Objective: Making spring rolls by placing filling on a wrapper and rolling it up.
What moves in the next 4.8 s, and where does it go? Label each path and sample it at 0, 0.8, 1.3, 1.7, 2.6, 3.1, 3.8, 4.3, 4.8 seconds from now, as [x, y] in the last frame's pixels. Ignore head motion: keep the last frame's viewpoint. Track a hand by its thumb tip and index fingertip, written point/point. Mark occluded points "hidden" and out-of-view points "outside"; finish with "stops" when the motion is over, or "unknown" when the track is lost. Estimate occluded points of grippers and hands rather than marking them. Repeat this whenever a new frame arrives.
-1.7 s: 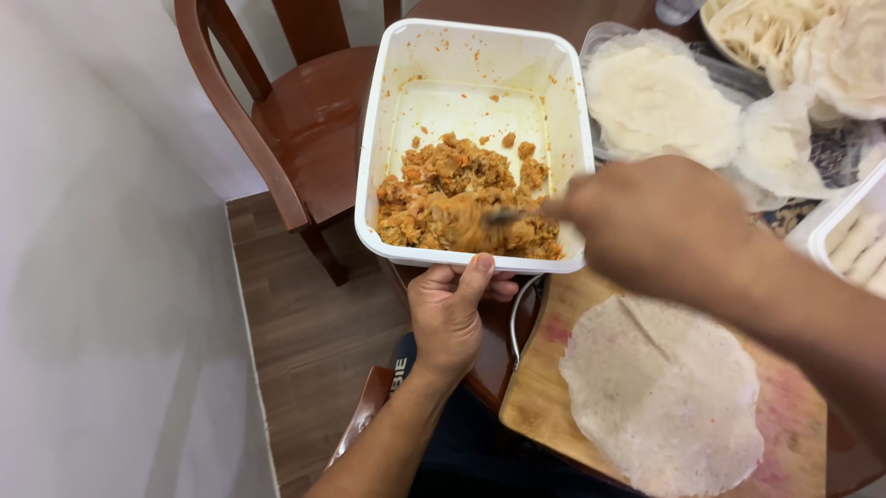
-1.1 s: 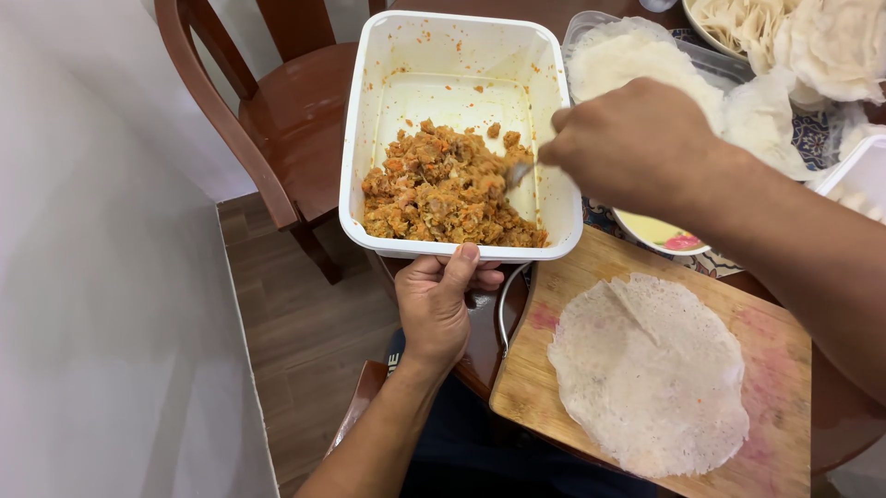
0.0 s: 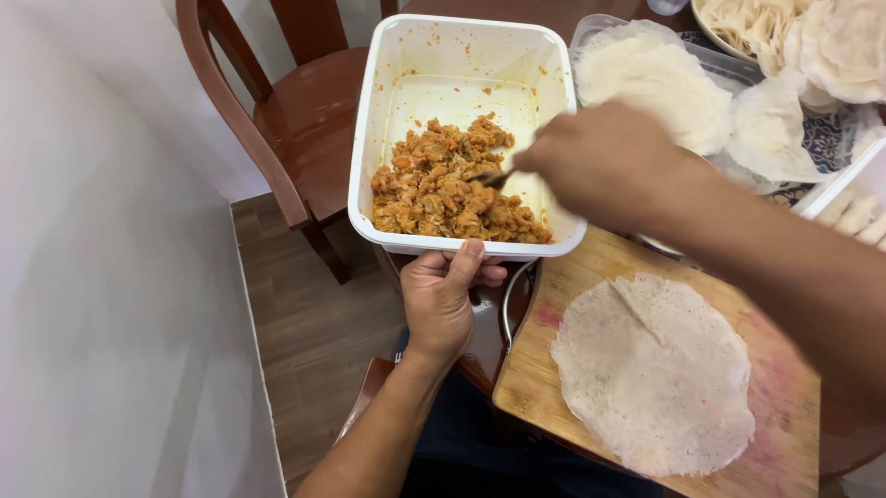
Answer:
metal spoon: [507, 174] [528, 160] [494, 118] [497, 175] [519, 118] stops
portion of orange filling: hidden hidden hidden hidden hidden hidden [489, 160] [504, 149] [473, 174]
left hand: [472, 244]/[486, 251] [466, 240]/[478, 251] [470, 239]/[482, 251] [475, 240]/[488, 249] [478, 240]/[490, 248] [472, 240]/[485, 249] [474, 242]/[487, 261] [498, 175]/[485, 127] [462, 154]/[446, 153]
right hand: [562, 175]/[519, 172] [573, 163]/[527, 167] [566, 128]/[522, 126] [564, 162]/[526, 171] [488, 184]/[458, 172] [489, 182]/[469, 167] [516, 136]/[503, 132] [524, 147]/[513, 126] [518, 162]/[491, 117]

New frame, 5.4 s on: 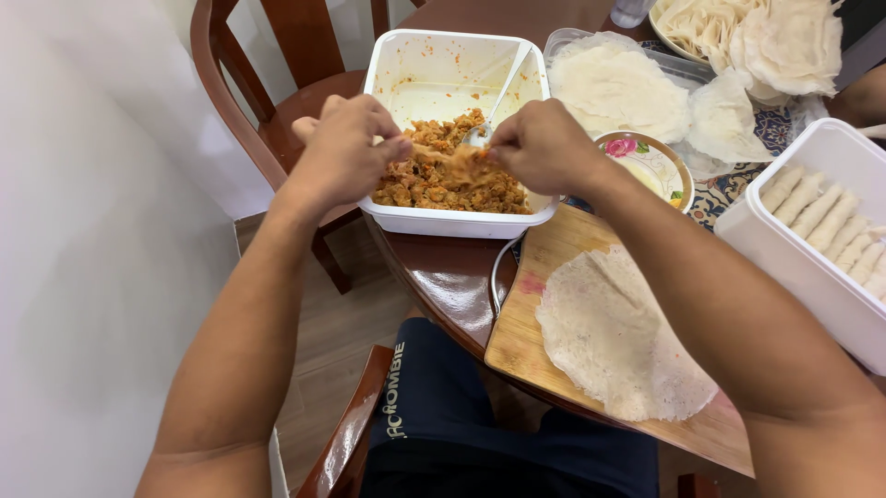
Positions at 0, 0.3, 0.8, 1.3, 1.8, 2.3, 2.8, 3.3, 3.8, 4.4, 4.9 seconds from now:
portion of orange filling: [458, 160] [498, 162] [486, 133] [476, 154] [515, 167] [620, 329] [617, 353] [616, 354] [619, 352] [629, 361] [627, 358]
left hand: [413, 151]/[402, 156] [418, 170]/[414, 138] [498, 160]/[491, 154] [463, 161]/[450, 169] [487, 168]/[479, 168] [616, 334]/[607, 319] [600, 364]/[596, 346] [615, 368]/[607, 349] [623, 378]/[621, 339] [613, 357]/[613, 356] [614, 372]/[625, 341]
right hand: [489, 157]/[487, 162] [500, 144]/[503, 151] [488, 123]/[491, 111] [501, 155]/[490, 149] [560, 169]/[554, 163] [642, 343]/[623, 323] [636, 365]/[626, 349] [629, 361]/[630, 345] [636, 362]/[633, 347] [649, 362]/[642, 351] [648, 369]/[645, 354]

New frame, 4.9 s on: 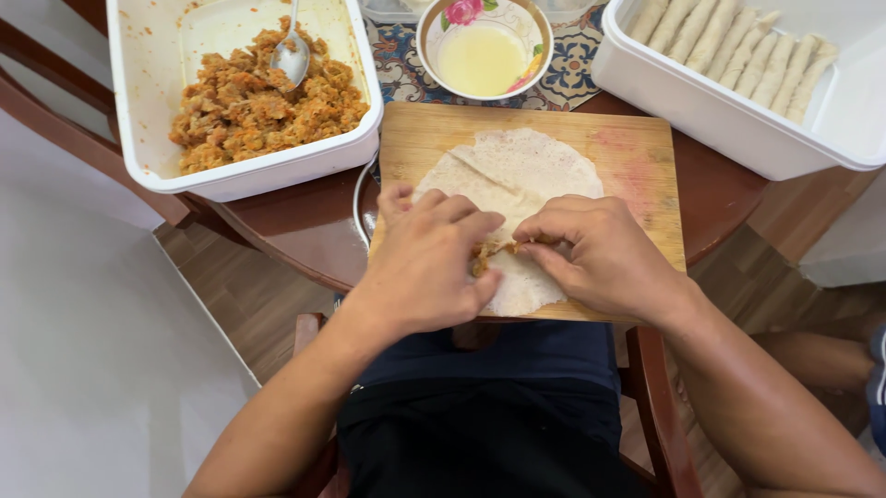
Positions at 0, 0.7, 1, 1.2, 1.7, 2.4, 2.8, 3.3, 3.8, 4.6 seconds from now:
portion of orange filling: [500, 249] [501, 238] [474, 244] [470, 245] [467, 247] [513, 244] [490, 243] [466, 248] [472, 247] [493, 247]
left hand: [488, 268]/[493, 232] [493, 257]/[481, 240] [463, 266]/[458, 240] [455, 257]/[450, 248] [477, 269]/[472, 238] [505, 257]/[499, 244] [452, 256]/[448, 247] [441, 262]/[434, 248] [448, 265]/[444, 239] [502, 267]/[504, 204]
right hand: [524, 252]/[518, 238] [520, 238]/[508, 227] [490, 266]/[484, 231] [486, 256]/[482, 237] [489, 261]/[484, 240] [529, 244]/[524, 227] [527, 244]/[523, 234] [495, 257]/[492, 238] [502, 266]/[492, 236] [519, 250]/[509, 239]

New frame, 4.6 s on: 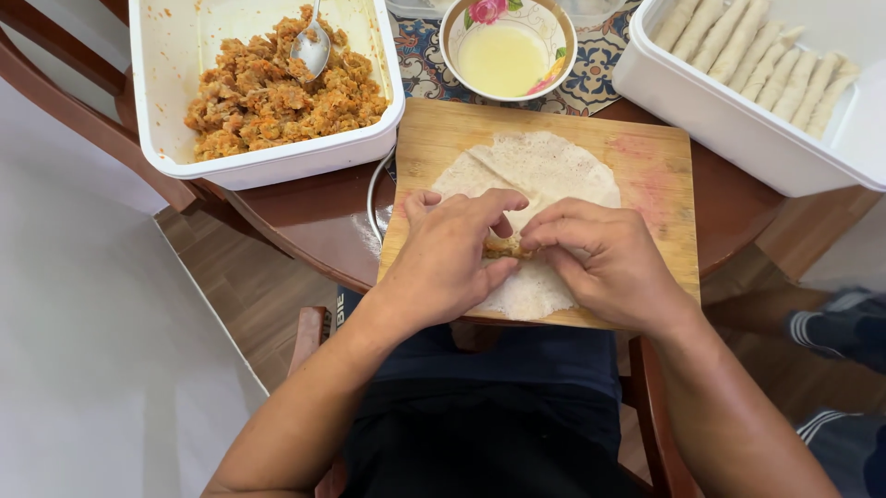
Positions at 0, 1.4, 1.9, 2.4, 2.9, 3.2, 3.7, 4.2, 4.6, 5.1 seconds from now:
portion of orange filling: [509, 249] [527, 246] [500, 248] [484, 251] [486, 251] [485, 250] [473, 252] stops
left hand: [517, 270]/[523, 206] [516, 258]/[515, 239] [468, 251]/[466, 222] [441, 255]/[435, 239] [470, 261]/[465, 249] [474, 262]/[472, 249] [445, 260]/[446, 240] [441, 267]/[439, 240] [476, 274]/[474, 244] [460, 271]/[458, 246]
right hand: [536, 254]/[527, 242] [553, 254]/[549, 239] [534, 249]/[531, 237] [526, 253]/[520, 241] [504, 273]/[500, 243] [497, 257]/[497, 246] [501, 270]/[493, 238] [502, 271]/[493, 242] [493, 267]/[490, 242] [491, 262]/[488, 243]

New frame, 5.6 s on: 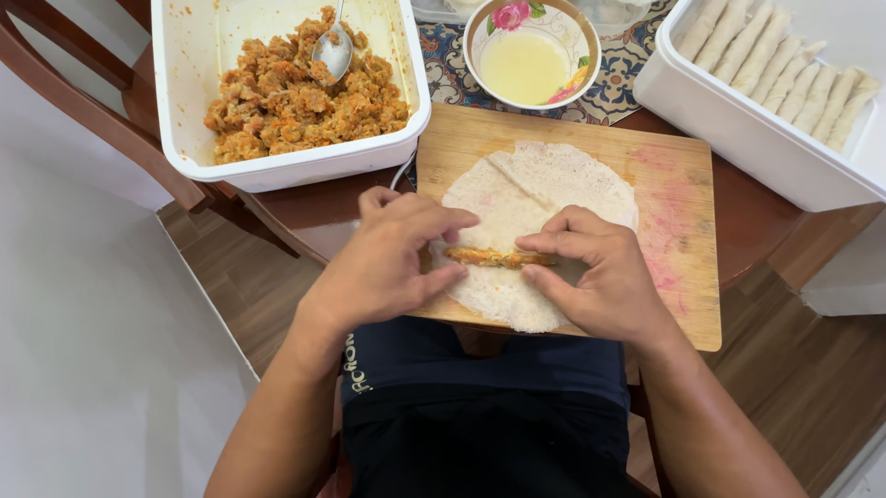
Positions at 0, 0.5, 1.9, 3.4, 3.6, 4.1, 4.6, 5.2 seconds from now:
portion of orange filling: [500, 257] [521, 258] [475, 254] [549, 255] [566, 257] [576, 253] [570, 255] [557, 261]
left hand: [461, 277]/[473, 232] [521, 275]/[518, 253] [417, 217]/[418, 215] [545, 276]/[540, 248] [560, 273]/[552, 259] [581, 277]/[570, 248] [573, 273]/[566, 251] [538, 273]/[533, 226]
right hand: [529, 272]/[520, 246] [585, 249]/[579, 203] [281, 87]/[256, 75] [579, 266]/[579, 248] [584, 271]/[571, 253] [586, 265]/[597, 225] [592, 271]/[589, 255] [585, 280]/[582, 224]

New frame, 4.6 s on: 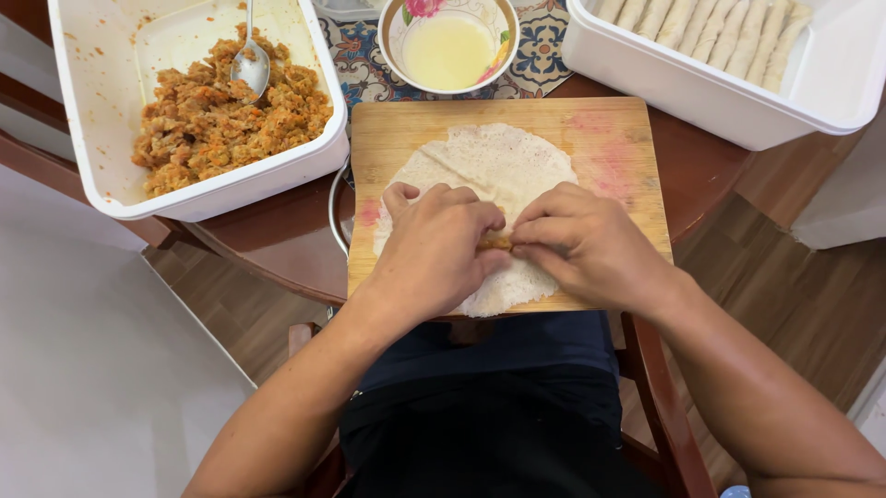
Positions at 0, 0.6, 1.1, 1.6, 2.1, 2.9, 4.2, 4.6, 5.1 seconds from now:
portion of orange filling: [497, 242] [480, 251] [491, 244] [475, 254] [475, 250] [453, 255] [434, 243] [434, 243] [474, 236]
left hand: [505, 260]/[497, 239] [465, 265]/[456, 219] [488, 260]/[482, 234] [460, 261]/[452, 223] [454, 266]/[453, 255] [417, 270]/[417, 252] [359, 237]/[351, 230] [364, 227]/[358, 221] [417, 227]/[405, 215]
right hand: [521, 254]/[516, 240] [514, 265]/[504, 210] [521, 254]/[511, 212] [530, 250]/[512, 224] [508, 256]/[497, 239] [503, 265]/[491, 228] [293, 115]/[274, 118] [294, 69]/[285, 70] [536, 238]/[532, 224]

